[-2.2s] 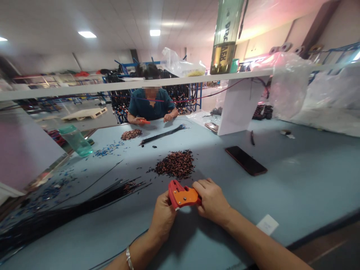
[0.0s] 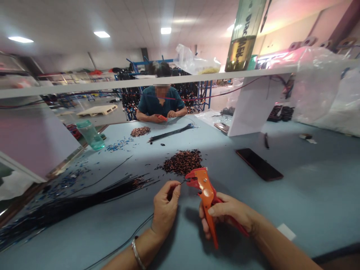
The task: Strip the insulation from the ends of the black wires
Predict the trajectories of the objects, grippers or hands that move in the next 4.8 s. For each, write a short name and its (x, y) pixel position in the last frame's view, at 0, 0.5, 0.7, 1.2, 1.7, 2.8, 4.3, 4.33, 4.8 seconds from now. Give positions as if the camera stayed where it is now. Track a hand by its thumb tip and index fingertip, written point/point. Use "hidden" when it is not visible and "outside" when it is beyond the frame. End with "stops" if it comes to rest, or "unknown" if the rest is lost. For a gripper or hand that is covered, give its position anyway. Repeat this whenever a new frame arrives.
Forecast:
orange and red wire stripper: (209, 198) (208, 201) (208, 201) (209, 202) (208, 202) (209, 203) (213, 190) (215, 188) (210, 193)
right hand: (208, 214)/(203, 215) (209, 222)/(203, 221) (208, 221)/(203, 220) (209, 223)/(203, 221) (208, 222)/(204, 221) (201, 220)/(210, 227) (206, 201)/(212, 209) (207, 198)/(213, 206) (204, 205)/(205, 209)

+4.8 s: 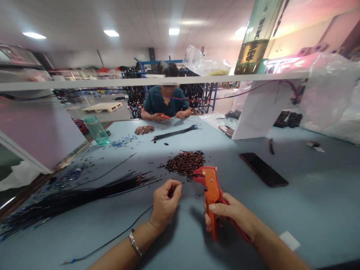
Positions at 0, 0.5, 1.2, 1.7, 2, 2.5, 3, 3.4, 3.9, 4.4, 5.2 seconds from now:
orange and red wire stripper: (214, 194) (219, 185) (204, 210) (205, 211) (205, 211) (205, 211) (205, 211) (205, 211) (208, 203) (218, 186) (207, 201)
black wire with blue connector: (141, 215) (142, 215) (147, 211) (149, 212) (150, 211) (148, 208) (148, 209) (146, 210) (142, 213) (141, 214) (141, 220)
left hand: (181, 185)/(182, 190) (182, 188)/(184, 192) (190, 199)/(192, 202) (195, 205)/(198, 207) (195, 205)/(199, 208) (187, 195)/(190, 199) (190, 198)/(192, 202) (184, 190)/(187, 195) (178, 184)/(180, 187) (179, 183)/(179, 187) (184, 185)/(184, 190)
right hand: (207, 206)/(207, 210) (212, 192)/(216, 184) (209, 212)/(203, 201) (208, 201)/(207, 208) (208, 201)/(208, 209) (220, 188)/(219, 193) (218, 187)/(212, 178) (215, 221)/(206, 199) (223, 210)/(214, 189) (226, 211)/(209, 191) (216, 214)/(203, 192)

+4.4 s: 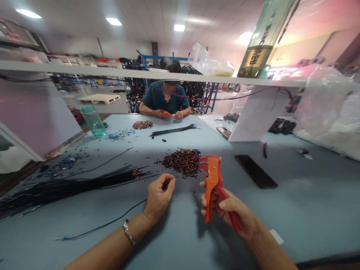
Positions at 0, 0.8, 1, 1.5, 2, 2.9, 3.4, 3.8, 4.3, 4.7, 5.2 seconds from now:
orange and red wire stripper: (214, 182) (201, 196) (197, 203) (197, 200) (197, 199) (199, 195) (192, 195) (189, 191) (191, 190) stops
black wire with blue connector: (135, 206) (136, 212) (135, 213) (128, 217) (127, 218) (143, 210) (137, 214) (137, 214) (141, 210) stops
left hand: (175, 179)/(175, 182) (180, 181)/(179, 186) (179, 179)/(178, 184) (181, 181)/(180, 185) (180, 181)/(180, 185) (187, 191)/(185, 198) (183, 188)/(185, 185) (186, 188)/(183, 189) (191, 189)/(189, 187) (193, 191)/(191, 188) (191, 190)/(191, 191)
right hand: (219, 207)/(204, 187) (208, 210)/(197, 189) (208, 211)/(194, 189) (208, 207)/(195, 188) (208, 209)/(196, 188) (203, 213)/(196, 205) (203, 209)/(191, 186) (200, 205)/(188, 184) (200, 205)/(189, 182) (201, 206)/(189, 183) (201, 205)/(190, 187)

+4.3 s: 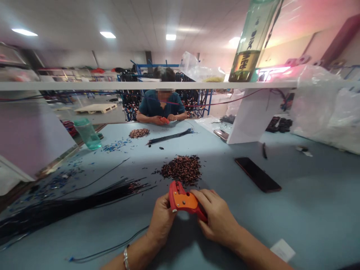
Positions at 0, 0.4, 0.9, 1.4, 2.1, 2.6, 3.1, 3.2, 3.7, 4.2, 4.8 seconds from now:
orange and red wire stripper: (192, 203) (193, 204) (193, 204) (193, 204) (197, 198) (210, 193) (203, 205) (204, 206) (204, 208) (204, 209) (205, 211)
left hand: (192, 203)/(189, 200) (193, 205)/(191, 200) (192, 204)/(192, 204) (191, 203)/(190, 207) (188, 196)/(186, 202) (185, 195)/(184, 198) (178, 194)/(181, 194) (179, 194)/(182, 194) (179, 196)/(181, 200) (178, 197)/(182, 201) (178, 200)/(182, 202)
right hand: (203, 218)/(189, 194) (204, 219)/(190, 194) (204, 217)/(191, 199) (203, 214)/(195, 205) (203, 209)/(196, 196) (211, 204)/(200, 199) (208, 222)/(197, 219) (209, 223)/(198, 221) (209, 226)/(198, 222) (210, 229)/(200, 226) (210, 233)/(200, 228)

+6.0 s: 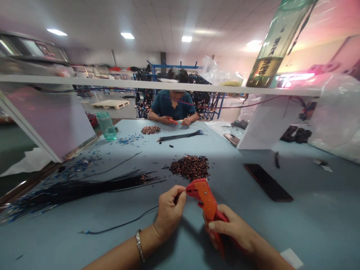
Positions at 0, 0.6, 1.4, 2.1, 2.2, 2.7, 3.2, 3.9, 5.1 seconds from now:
orange and red wire stripper: (210, 209) (208, 207) (220, 193) (212, 193) (207, 201) (211, 208) (211, 208) (211, 208) (229, 194)
black wire with blue connector: (146, 212) (147, 214) (149, 213) (152, 208) (152, 209) (155, 208) (157, 208) (154, 209) (147, 213)
left hand: (186, 191)/(190, 197) (186, 190)/(188, 195) (188, 191)/(188, 198) (194, 203)/(199, 206) (195, 205)/(201, 207) (198, 207)/(204, 209) (200, 209)/(208, 209) (197, 204)/(201, 206) (183, 187)/(184, 192)
right hand: (207, 225)/(208, 224) (202, 223)/(208, 227) (216, 207)/(210, 200) (209, 203)/(211, 187) (204, 214)/(207, 194) (213, 205)/(209, 203) (213, 204)/(211, 209) (219, 191)/(217, 197) (226, 192)/(218, 188)

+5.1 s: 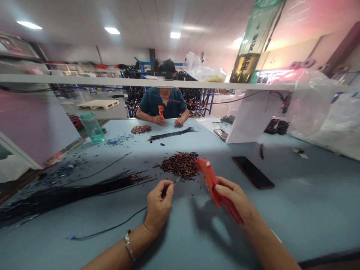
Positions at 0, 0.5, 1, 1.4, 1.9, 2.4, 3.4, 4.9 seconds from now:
orange and red wire stripper: (215, 187) (221, 180) (213, 194) (192, 210) (196, 206) (196, 206) (195, 202) (221, 180)
black wire with blue connector: (137, 213) (140, 211) (142, 212) (143, 215) (146, 214) (146, 215) (145, 216) (149, 207)
left hand: (173, 184)/(174, 189) (178, 186)/(179, 192) (183, 192)/(183, 195) (186, 192)/(184, 195) (192, 203)/(190, 205) (192, 205)/(191, 209) (194, 200)/(189, 210) (190, 202)/(193, 208)
right hand: (213, 185)/(206, 182) (218, 191)/(209, 179) (201, 210)/(195, 192) (197, 211)/(191, 200) (200, 207)/(194, 195) (198, 208)/(193, 196) (202, 207)/(199, 206) (216, 183)/(208, 181)

